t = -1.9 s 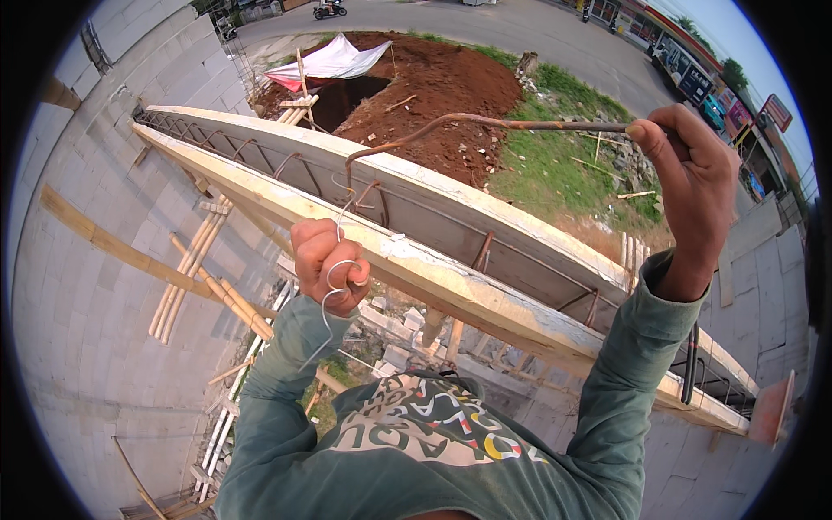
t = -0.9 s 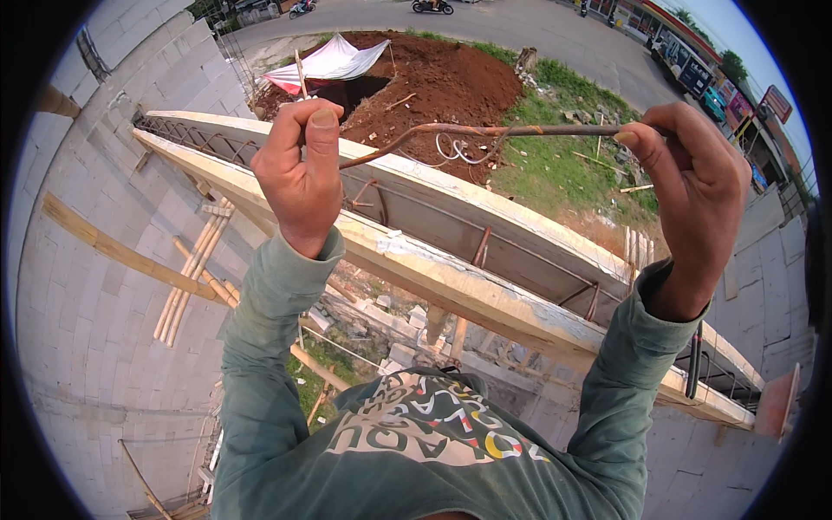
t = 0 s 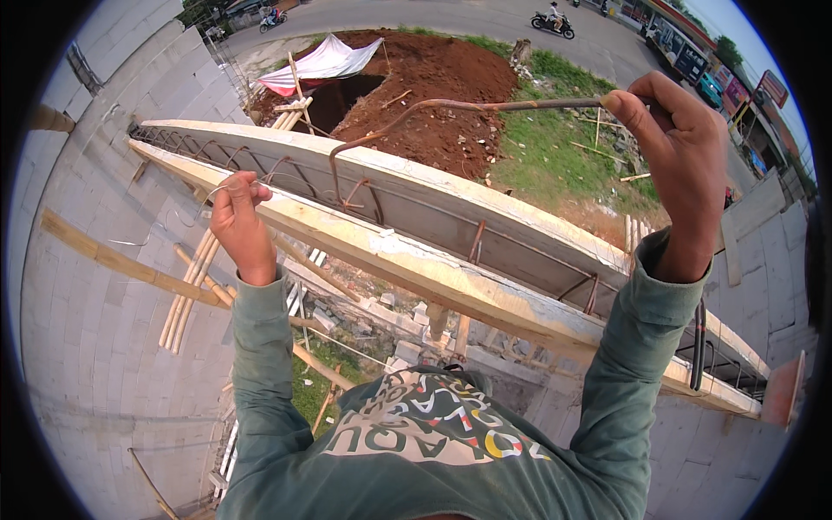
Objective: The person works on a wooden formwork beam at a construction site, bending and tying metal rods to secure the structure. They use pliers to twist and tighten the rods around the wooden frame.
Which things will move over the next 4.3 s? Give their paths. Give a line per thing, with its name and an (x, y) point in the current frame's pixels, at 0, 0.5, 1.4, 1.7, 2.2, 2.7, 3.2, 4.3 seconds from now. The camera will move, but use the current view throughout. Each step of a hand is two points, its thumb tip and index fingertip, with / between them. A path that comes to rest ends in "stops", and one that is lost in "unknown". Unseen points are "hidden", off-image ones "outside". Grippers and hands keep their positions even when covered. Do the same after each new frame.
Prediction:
bent rusty metal hook rod: (487, 107) (499, 165) (484, 95) (498, 79) (486, 86) (481, 86) (458, 106) (413, 96)
curly light-coloured wire: (221, 191) (462, 196) (447, 242) (455, 227) (456, 234) (448, 230) (479, 229) (360, 192)
left hand: (243, 176)/(260, 175) (440, 174)/(436, 179) (428, 236)/(420, 229) (432, 225)/(411, 231) (438, 237)/(431, 229) (476, 256)/(477, 246) (464, 230)/(464, 220) (328, 174)/(313, 178)
right hand: (601, 97)/(631, 101) (586, 169)/(644, 146) (604, 83)/(630, 83) (611, 70)/(631, 75) (604, 73)/(628, 73) (589, 79)/(614, 78) (569, 92)/(593, 90) (509, 97)/(543, 104)

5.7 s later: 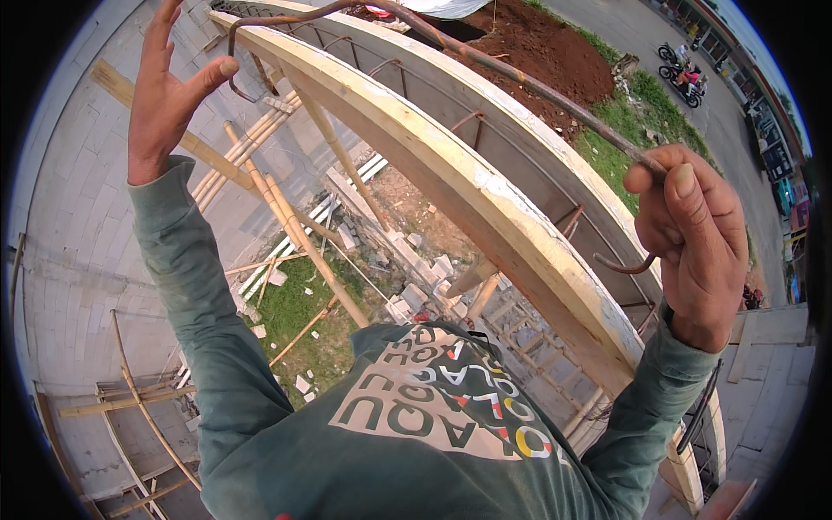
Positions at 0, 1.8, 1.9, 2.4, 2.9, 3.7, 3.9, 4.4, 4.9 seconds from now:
bundle of thin tie wires: hidden hidden hidden (674, 359) (666, 354) (624, 303) (630, 311) (636, 305) (621, 299)
left hand: (242, 60)/outside (569, 272)/(600, 251) (581, 295)/(613, 276) (613, 343)/(635, 326) (651, 298)/(646, 295) (629, 249)/(626, 257) (633, 246)/(629, 256) (646, 236)/(642, 245) (639, 222)/(634, 232)
right hand: (685, 162)/(636, 154) (783, 181)/(776, 140) (794, 186)/(790, 149) (712, 329)/(718, 339) (660, 332)/(667, 325) (614, 299)/(622, 283) (636, 293)/(622, 282) (640, 299)/(620, 292) (620, 296)/(602, 292)

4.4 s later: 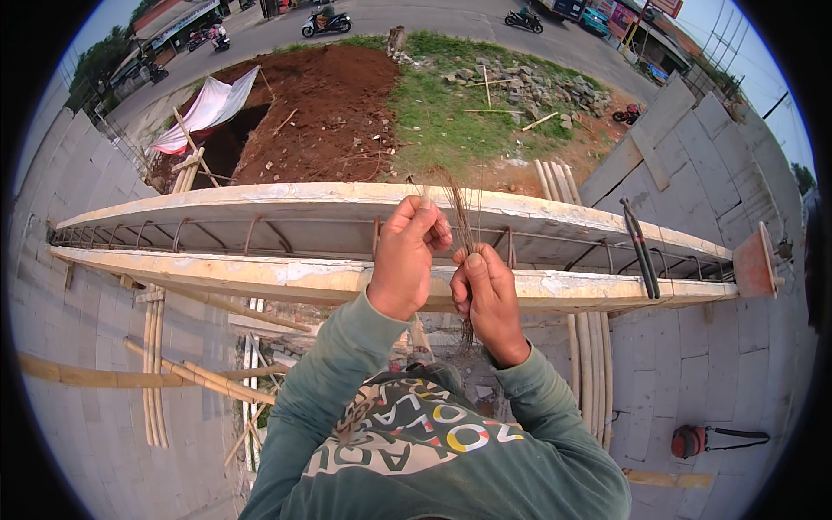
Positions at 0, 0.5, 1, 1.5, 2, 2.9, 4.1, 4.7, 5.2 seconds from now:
bundle of thin tie wires: (469, 260) (452, 268) (442, 263) (457, 252) (496, 244) (496, 212) (635, 185) (588, 58) (615, 102)
single thin tie wire strand: (424, 198) (417, 195) (378, 150) (357, 82) (379, 80) (472, 141) (196, 146) (108, 348) (154, 363)
left hand: (430, 202)/(433, 212) (419, 194)/(420, 207) (377, 152)/(378, 163) (347, 77)/(346, 88) (374, 86)/(371, 107) (465, 143)/(465, 175) (165, 149)/(150, 174) (90, 362)/(95, 374) (162, 446)/(171, 449)
right hand: (471, 251)/(453, 260) (449, 266)/(437, 274) (438, 270)/(428, 280) (456, 257)/(446, 272) (492, 248)/(477, 261) (483, 219)/(473, 235) (633, 190)/(616, 199) (591, 56)/(584, 63) (609, 103)/(613, 114)

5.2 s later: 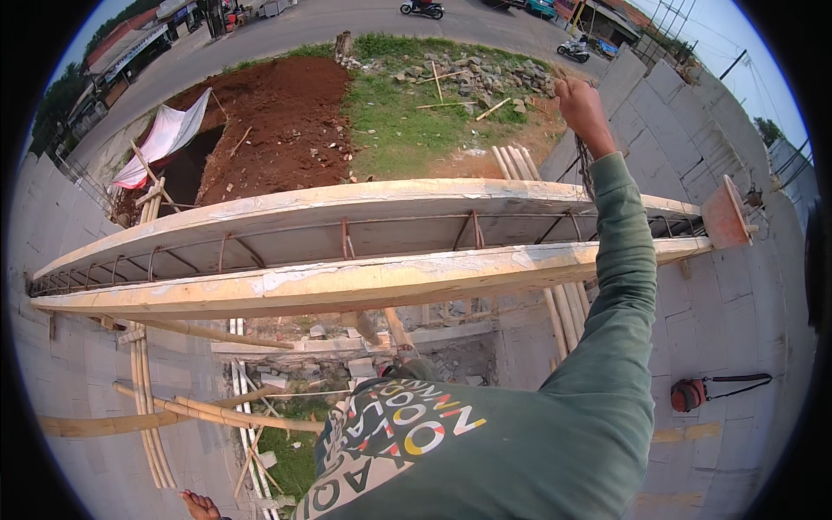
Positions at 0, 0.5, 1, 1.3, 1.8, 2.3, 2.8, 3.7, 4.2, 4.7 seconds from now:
bundle of thin tie wires: (563, 78) (678, 135) (704, 103) outside (109, 91) (105, 286) (116, 289) (116, 295) (114, 315) (105, 302)
single thin tie wire strand: (147, 400) (187, 403) (186, 399) (203, 412) outside outside outside (280, 519) (270, 516) (240, 438)
left hand: (170, 485)/(179, 486) (171, 405)/(183, 405) (177, 397)/(186, 400) (193, 413)/(202, 414) outside outside outside outside/(288, 516) (267, 516)/(273, 504) (235, 453)/(234, 445)
right hand: (557, 80)/(563, 90) (675, 140)/(669, 147) (700, 105)/(695, 106) outside (92, 115)/(106, 114) (106, 310)/(112, 307) (112, 312)/(119, 316) (124, 326)/(130, 327) (139, 351)/(145, 346) (279, 449)/(244, 433)

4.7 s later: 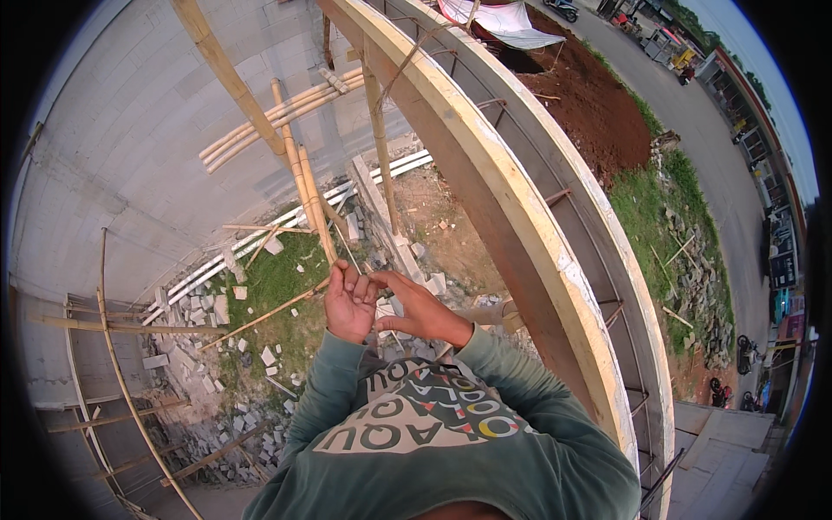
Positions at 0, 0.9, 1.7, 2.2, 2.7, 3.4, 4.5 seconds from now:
single thin tie wire strand: (359, 270) (385, 286) (360, 307) (364, 315) (383, 294) (458, 323) (476, 335)
left hand: (331, 265)/(343, 264) (311, 235)/(325, 240) (225, 260)/(240, 260) (206, 256)/(221, 249) (239, 243)/(259, 258) (454, 325)/(456, 320) (462, 336)/(462, 334)
right hand: (376, 321)/(372, 277) (452, 332)/(447, 330) (487, 346)/(483, 345) (491, 361)/(491, 359) (488, 351)/(485, 349) (467, 333)/(468, 330) (489, 355)/(486, 349)

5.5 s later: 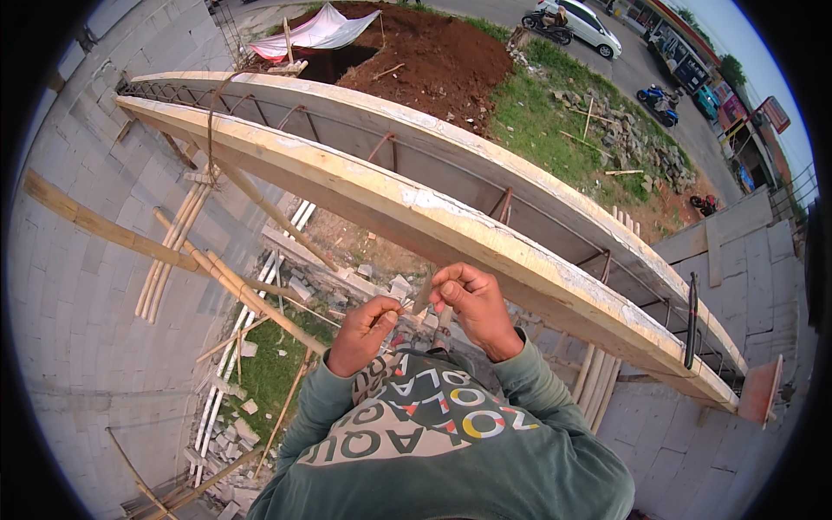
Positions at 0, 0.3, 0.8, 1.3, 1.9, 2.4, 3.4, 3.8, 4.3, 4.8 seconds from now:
left hand: (393, 316)/(397, 315) (399, 315)/(403, 317) (398, 305)/(403, 310) (394, 305)/(397, 310) (395, 305)/(398, 308) (397, 303)/(398, 309) (392, 303)/(397, 300) stops
right hand: (440, 287)/(433, 282) (438, 279)/(435, 281) (416, 295)/(418, 298) (408, 299)/(411, 303) (405, 303)/(412, 305) (413, 295)/(417, 296) stops

